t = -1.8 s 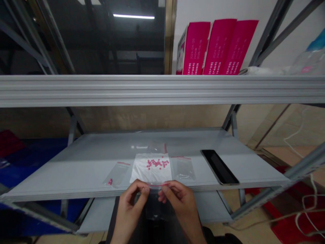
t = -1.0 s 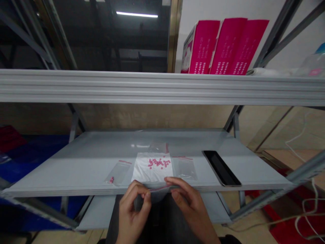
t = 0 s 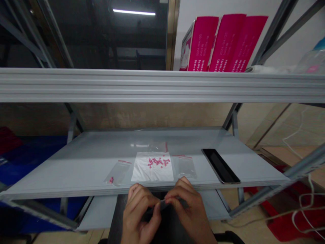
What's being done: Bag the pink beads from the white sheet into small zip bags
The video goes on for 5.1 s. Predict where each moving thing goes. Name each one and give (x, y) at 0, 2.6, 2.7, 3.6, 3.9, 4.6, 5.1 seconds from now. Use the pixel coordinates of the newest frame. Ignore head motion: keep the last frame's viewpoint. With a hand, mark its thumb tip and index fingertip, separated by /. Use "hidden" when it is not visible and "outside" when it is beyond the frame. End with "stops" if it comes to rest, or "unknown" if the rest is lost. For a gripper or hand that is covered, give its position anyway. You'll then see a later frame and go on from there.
empty clear zip bag: (163, 204) (185, 167) stops
clear zip bag with a few pink beads: (118, 173) (118, 173) (118, 173) (115, 174) (118, 174) (158, 206) (156, 218)
left hand: (156, 202)/(159, 212) (122, 188)/(118, 181) (120, 188)/(115, 181) (107, 188)/(107, 182) (108, 190)/(108, 185) (143, 208)/(149, 200) (160, 217)/(152, 233)
right hand: (168, 194)/(166, 204) (225, 175)/(232, 177) unknown

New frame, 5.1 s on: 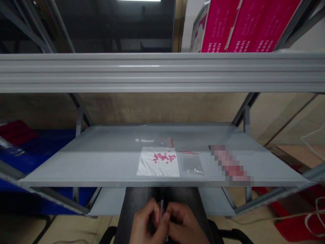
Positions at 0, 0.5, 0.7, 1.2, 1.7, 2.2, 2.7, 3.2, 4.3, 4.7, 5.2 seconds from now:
clear zip bag with a few pink beads: (162, 213) (169, 211) (166, 215) (171, 212) (167, 211) (162, 211) (162, 212) (162, 212) (145, 154) (146, 154) (145, 158)
left hand: (166, 212)/(158, 226) (168, 221)/(166, 232) (162, 224)/(163, 232) (165, 228)/(165, 206) (170, 226)/(167, 194) (166, 220)/(162, 196) (164, 228)/(166, 197) (159, 225)/(167, 201) (147, 159)/(151, 151) (146, 159)/(152, 150) (145, 156)/(152, 149)
right hand: (156, 222)/(166, 226) (165, 223)/(170, 230) (169, 226)/(173, 230) (175, 220)/(177, 224) (172, 209)/(174, 216) (174, 200)/(173, 207) (173, 214)/(165, 222) (171, 220)/(161, 215) (158, 183)/(151, 174) (158, 184)/(152, 175) (163, 182)/(156, 174)

